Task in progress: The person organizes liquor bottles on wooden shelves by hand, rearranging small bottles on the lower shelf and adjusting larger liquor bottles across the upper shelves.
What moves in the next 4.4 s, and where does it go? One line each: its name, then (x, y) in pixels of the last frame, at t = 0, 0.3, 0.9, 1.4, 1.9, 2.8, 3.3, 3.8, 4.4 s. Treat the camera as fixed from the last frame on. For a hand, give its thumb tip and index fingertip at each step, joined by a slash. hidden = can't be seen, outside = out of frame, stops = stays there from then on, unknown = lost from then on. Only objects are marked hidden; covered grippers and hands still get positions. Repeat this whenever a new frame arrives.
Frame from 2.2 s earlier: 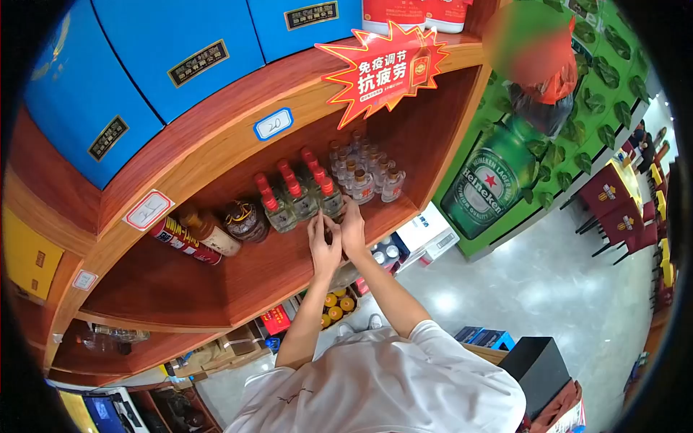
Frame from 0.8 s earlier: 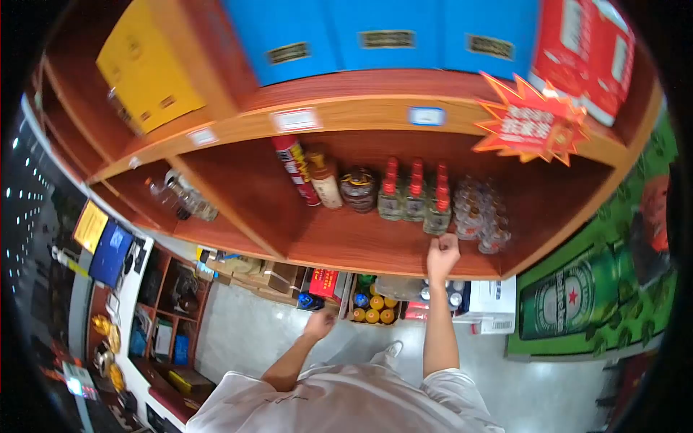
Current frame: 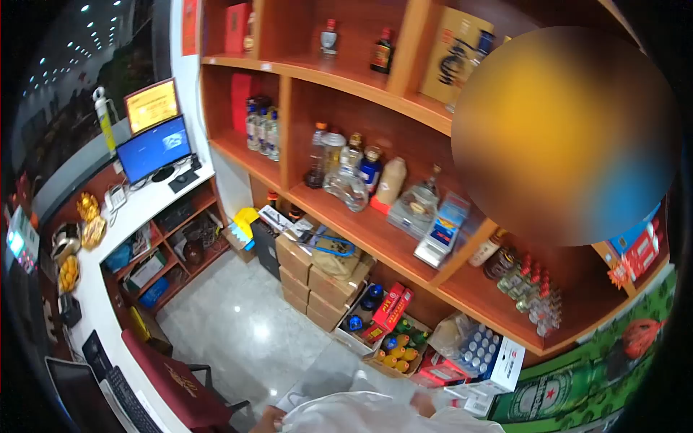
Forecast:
small clear flask with red cap: (329, 39) (329, 39) (329, 39) (329, 39) (327, 43) (406, 267) (502, 306) (514, 294) (517, 294)
left hand: (287, 411)/(287, 414) (247, 375)/(249, 374) (219, 345)/(223, 347) (224, 261)/(226, 265) (255, 200)/(258, 205) (381, 131)/(380, 129) (396, 288)/(399, 289) (440, 309)/(442, 311) (504, 305)/(510, 291)
right hand: (417, 380)/(415, 384) (367, 362)/(368, 367) (216, 190)/(217, 190) (299, 27)/(314, 19) (319, 35)/(333, 35) (399, 247)/(418, 257) (502, 293)/(515, 295) (513, 285)/(526, 285) (513, 300)/(527, 299)

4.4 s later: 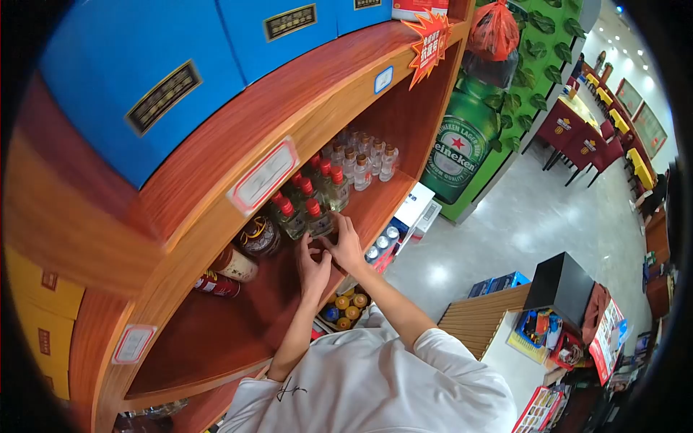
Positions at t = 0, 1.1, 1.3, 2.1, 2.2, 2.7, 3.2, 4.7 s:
small clear flask with red cap: (318, 220) (314, 215) (301, 229) stops
small clear flask with red cap: (338, 189) (338, 189) (338, 189) (325, 202) (321, 205) (318, 209) (320, 208) (322, 214)
left hand: (326, 251)/(308, 231) (321, 244)/(306, 229) (310, 246)/(295, 239) (312, 239)/(292, 230) (312, 239)/(292, 231) (312, 238)/(293, 232) (312, 238)/(293, 231) (323, 415)/(324, 414)
right hand: (326, 237)/(333, 212) (325, 228)/(329, 212) (317, 237)/(320, 223) (336, 217)/(343, 199) (334, 219)/(339, 202) (335, 221)/(338, 204) (337, 219)/(338, 204) (399, 375)/(400, 373)

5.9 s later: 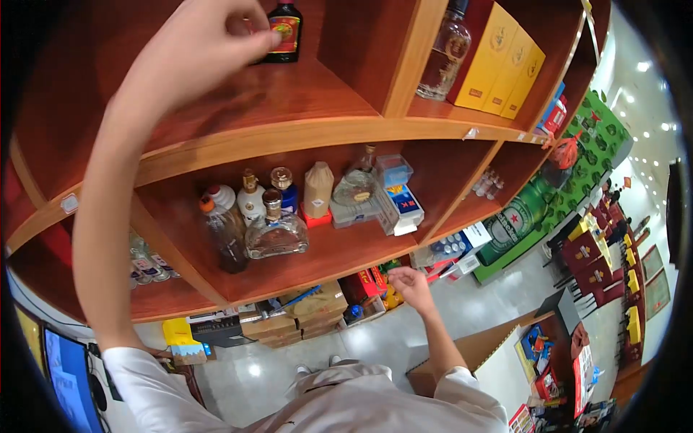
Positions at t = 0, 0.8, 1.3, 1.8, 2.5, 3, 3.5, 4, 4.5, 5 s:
small dark liquor bottle with red cap: hidden (238, 34) (234, 43) (229, 20) (361, 363) (489, 313) (482, 228) (490, 192) stops
small dark liquor bottle with red cap: (283, 32) (283, 31) (295, 41) (279, 27) (494, 373) (518, 347) (519, 258) (503, 194) (498, 187) (507, 181)
left hand: (269, 36)/(250, 30) (260, 12)/(230, 19) (256, 7)/(248, 24) outside (356, 351)/(356, 357) (493, 307)/(489, 311) (485, 218)/(480, 225) (495, 185)/(489, 190) (494, 185)/(487, 182) (492, 199)/(482, 189)
right hand: (391, 279)/(389, 274) (266, 5)/outside outside/(280, 9) outside (493, 364)/(492, 366) (514, 340)/(514, 341) (515, 250)/(515, 254) (500, 186)/(500, 192) (493, 184)/(494, 184) (506, 183)/(508, 174)

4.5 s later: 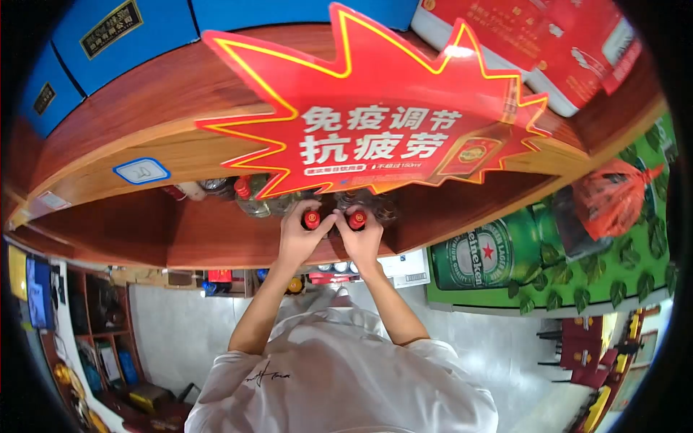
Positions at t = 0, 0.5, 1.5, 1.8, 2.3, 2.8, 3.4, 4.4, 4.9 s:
small dark liquor bottle with red cap: (312, 221) (317, 223) (313, 208) (313, 205) (314, 202) (315, 198) (313, 192) (308, 195) (309, 197)
left hand: (331, 217)/(316, 205) (329, 242)/(304, 214) (317, 216)/(298, 199) (318, 216)/(298, 197) (318, 214)/(297, 195) (315, 212)/(297, 193) (313, 211)/(295, 196) (326, 206)/(316, 220) (320, 249)/(314, 261)
right hand: (336, 212)/(350, 211) (353, 226)/(373, 205) (349, 230)/(354, 230) (349, 229)/(354, 230) (349, 229)/(353, 230) (347, 231)/(352, 232) (347, 236)/(351, 237) (348, 240)/(353, 240) (343, 244)/(346, 239)

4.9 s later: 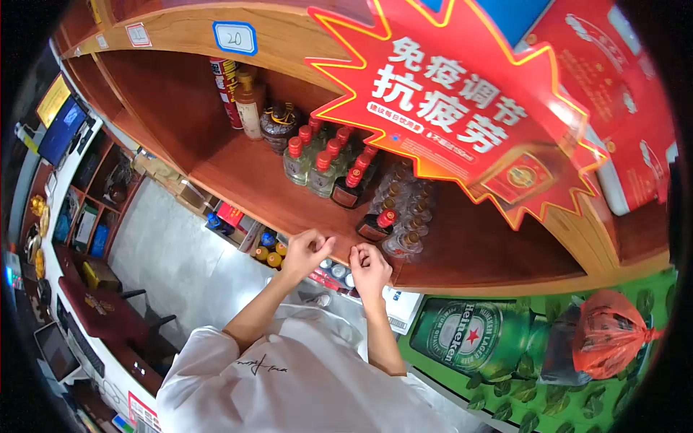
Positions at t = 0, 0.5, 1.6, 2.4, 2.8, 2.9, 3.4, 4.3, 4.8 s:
left hand: (332, 240)/(319, 247) (275, 263)/(266, 268) (186, 317)/(187, 318) (121, 245)/(123, 248) (113, 265)/(115, 268) (109, 271)/(111, 274) (87, 255)/(88, 253) (87, 169)/(87, 172) (79, 87)/(83, 79)
right hand: (354, 248)/(359, 245) (341, 244)/(357, 218) (260, 258)/(281, 228) (260, 255)/(276, 229) (185, 249)/(193, 250) (163, 246)/(171, 248) (116, 210)/(124, 207) (105, 194)/(106, 203) (92, 224)/(92, 231)

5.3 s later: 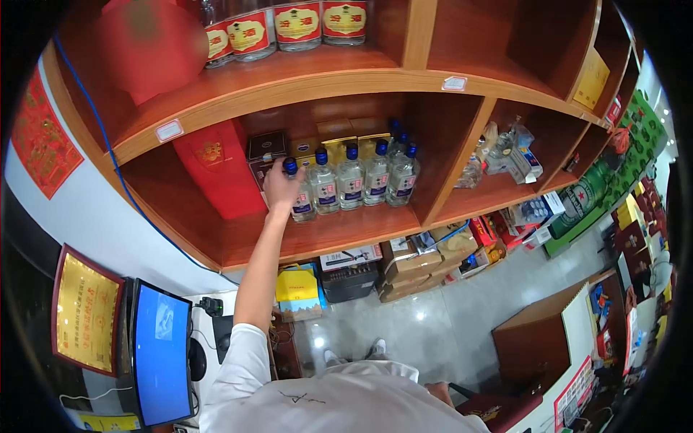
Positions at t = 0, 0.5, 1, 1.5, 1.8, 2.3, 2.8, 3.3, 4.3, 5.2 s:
clear liquor bottle with blue cap: (298, 193) (298, 197) (295, 196) (296, 194) (297, 194) (299, 193) (293, 195) (311, 264) (543, 51) outside
clear liquor bottle with blue cap: (324, 183) (324, 183) (324, 183) (324, 183) (322, 180) (333, 196) (337, 215) (482, 321) (618, 216) (514, 25)
left hand: (303, 169)/(289, 162) (301, 172)/(297, 173) (298, 169)/(295, 173) (299, 170)/(297, 172) (299, 169)/(296, 173) (299, 170)/(295, 173) (299, 170)/(295, 177) (318, 236)/(317, 238) (565, 29)/(550, 24) outside
right hand: (425, 383)/(426, 389) (417, 368)/(418, 373) (421, 335)/(423, 339) (353, 204)/(354, 194) (318, 175)/(329, 153) (317, 180)/(329, 174) (335, 203)/(338, 202) (506, 314)/(504, 312) (646, 210)/(642, 212) outside

